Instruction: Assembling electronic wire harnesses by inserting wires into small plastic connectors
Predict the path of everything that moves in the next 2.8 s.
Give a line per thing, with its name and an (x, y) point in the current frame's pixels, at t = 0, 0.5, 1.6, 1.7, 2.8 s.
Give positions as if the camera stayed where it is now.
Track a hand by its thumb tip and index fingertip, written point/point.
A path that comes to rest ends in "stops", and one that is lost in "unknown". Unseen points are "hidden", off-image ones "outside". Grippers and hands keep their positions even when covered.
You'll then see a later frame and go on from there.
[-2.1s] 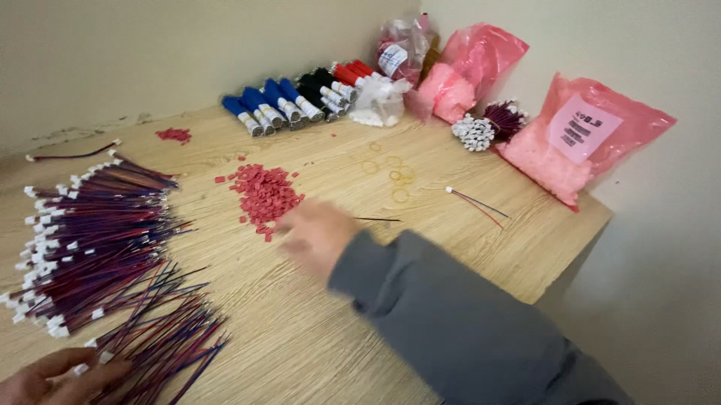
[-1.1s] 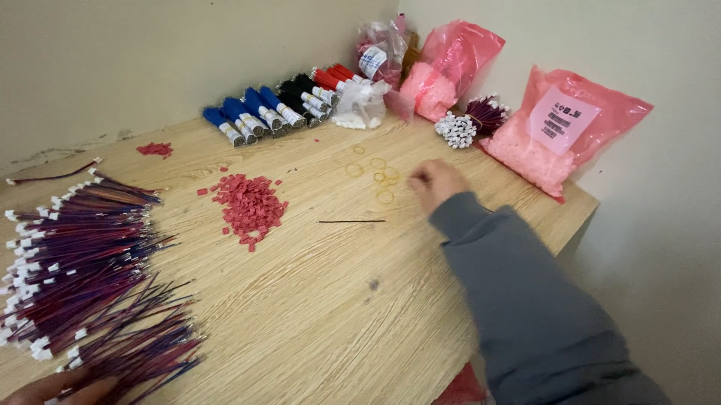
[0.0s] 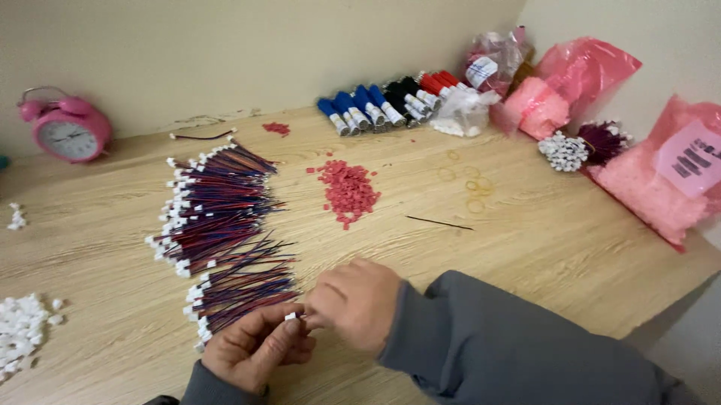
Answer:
red and blue wire harness with white connector: (304, 318) (268, 275) (200, 266) (196, 268) (246, 263)
single black wire: (439, 223) (415, 218) (126, 288) (138, 283) hidden
left hand: (291, 328)/(300, 310) (217, 298)/(223, 277) (194, 280)/(197, 263) (193, 280)/(195, 267) (197, 287)/(201, 270)
right hand: (304, 314)/(318, 305) (412, 216)/(421, 214) (184, 270)/(191, 265) (188, 268)/(196, 265) (311, 199)/(316, 198)

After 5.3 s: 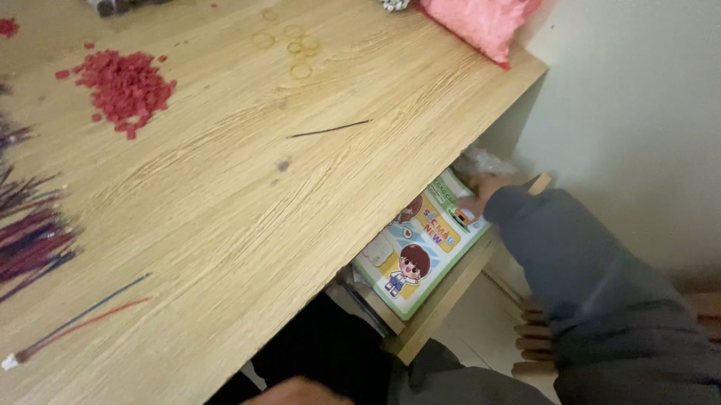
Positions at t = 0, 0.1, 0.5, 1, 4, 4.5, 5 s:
children's book with cartoon cover: (417, 247) (416, 245) (400, 221) (396, 222) hidden hidden hidden
metal tweezers: hidden hidden hidden hidden hidden (452, 205) (295, 150)
right hand: (455, 202)/(468, 185) (462, 184)/(478, 171) (462, 169)/(461, 159) (428, 219)/(428, 203) (427, 236)/(425, 229) (457, 205)/(441, 191) (329, 182)/(265, 153)

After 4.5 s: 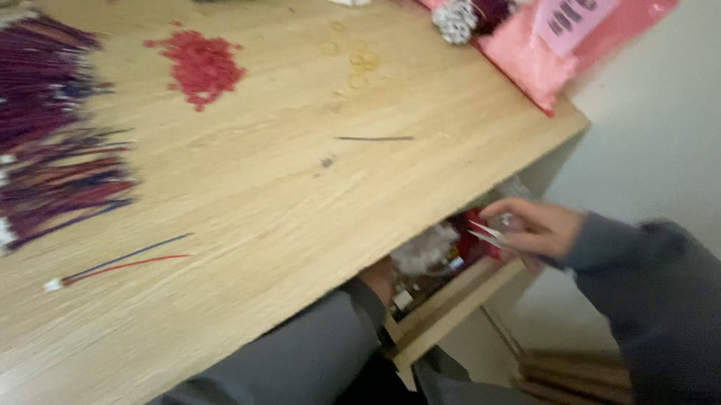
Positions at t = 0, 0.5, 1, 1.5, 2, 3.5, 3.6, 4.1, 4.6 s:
red and blue wire harness with white connector: (118, 262) (118, 262) (156, 264) (43, 123) (23, 114) (40, 156) (44, 161) (110, 197) (116, 200)
metal tweezers: (496, 236) (412, 153) (50, 93) outside (59, 69) (75, 109) (85, 116) (27, 63) (22, 117)
right hand: (502, 238)/(487, 221) (439, 185)/(380, 150) (1, 138)/(7, 149) outside (20, 111)/(19, 107) (32, 150)/(27, 149) (45, 163)/(42, 161) outside outside

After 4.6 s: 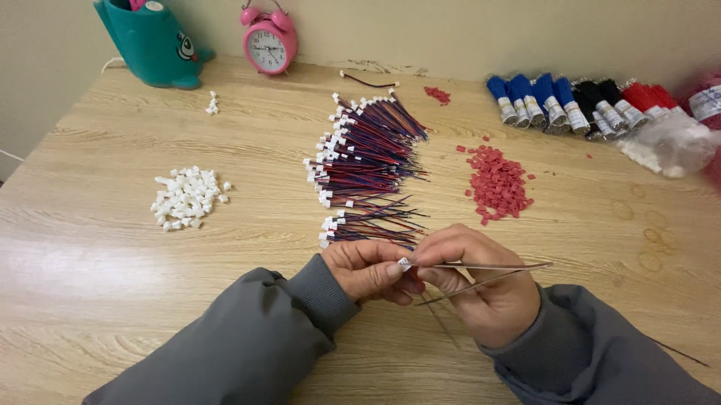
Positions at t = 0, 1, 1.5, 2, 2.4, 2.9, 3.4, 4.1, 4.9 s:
red and blue wire harness with white connector: (430, 303) (423, 317) (425, 319) (426, 324) (426, 324) (427, 330) (426, 328) (424, 325) (429, 329)
metal tweezers: (482, 273) (478, 260) (477, 269) (474, 273) (476, 261) (475, 264) (471, 267) (467, 264) (466, 260)

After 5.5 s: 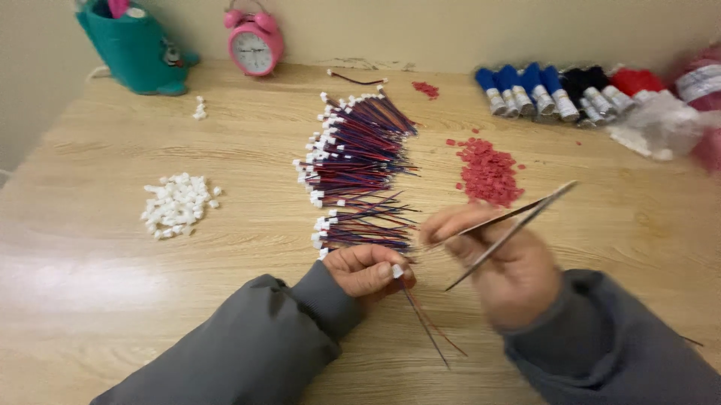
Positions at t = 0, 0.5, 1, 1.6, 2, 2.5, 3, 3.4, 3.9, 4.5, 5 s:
red and blue wire harness with white connector: (424, 316) (406, 299) (400, 288) (420, 289) (426, 286) (417, 272) (405, 264) (406, 250) (385, 235) stops
metal tweezers: (507, 226) outside hidden hidden hidden hidden hidden hidden hidden hidden hidden
left hand: (389, 273)/(399, 263) (371, 262)/(389, 268) (365, 252)/(376, 247) (377, 260)/(388, 245) (381, 250)/(390, 238) (385, 245)/(390, 239) (395, 252)/(394, 248) (381, 240)/(385, 235) (366, 227)/(373, 223) stops
right hand: (449, 238)/(438, 240) outside outside outside unknown

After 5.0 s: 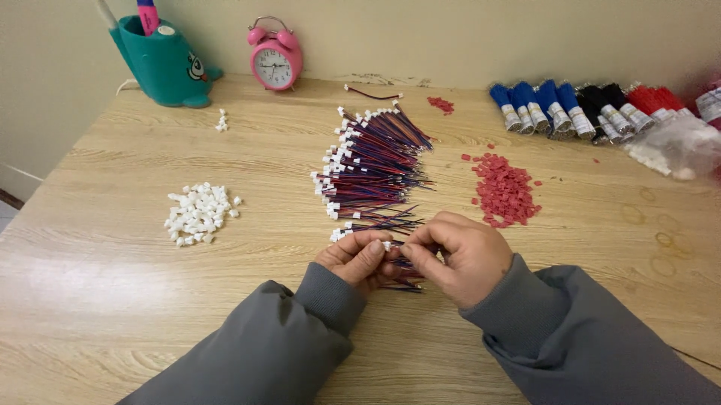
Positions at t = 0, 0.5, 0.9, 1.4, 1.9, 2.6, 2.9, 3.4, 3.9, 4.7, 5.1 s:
red and blue wire harness with white connector: (399, 249) (401, 251) (399, 254) (396, 251) (398, 253) (396, 251) (402, 250) (434, 266) (449, 273) (402, 250) (401, 251)
single black wire: (695, 359) (695, 359) (695, 359) (695, 359) (695, 359) (695, 359) (695, 359) (693, 349) (649, 288) (405, 245) (405, 246)
left hand: (382, 242)/(389, 237) (386, 244)/(393, 238) (390, 247)/(396, 242) (387, 246)/(395, 241) (389, 246)/(395, 242) (386, 242)/(391, 239) (384, 243)/(390, 238) (379, 253)/(386, 246) (394, 255)/(400, 248) (381, 250)/(390, 243) (382, 250)/(387, 246)
right hand: (409, 246)/(410, 249) (411, 248)/(414, 250) (407, 252)/(412, 254) (405, 251)/(407, 250) (407, 251)/(405, 254) (403, 251)/(407, 254) (422, 253)/(421, 254) (660, 352)/(676, 331) (647, 290)/(646, 296) (411, 248)/(412, 246) (412, 248)/(411, 248)

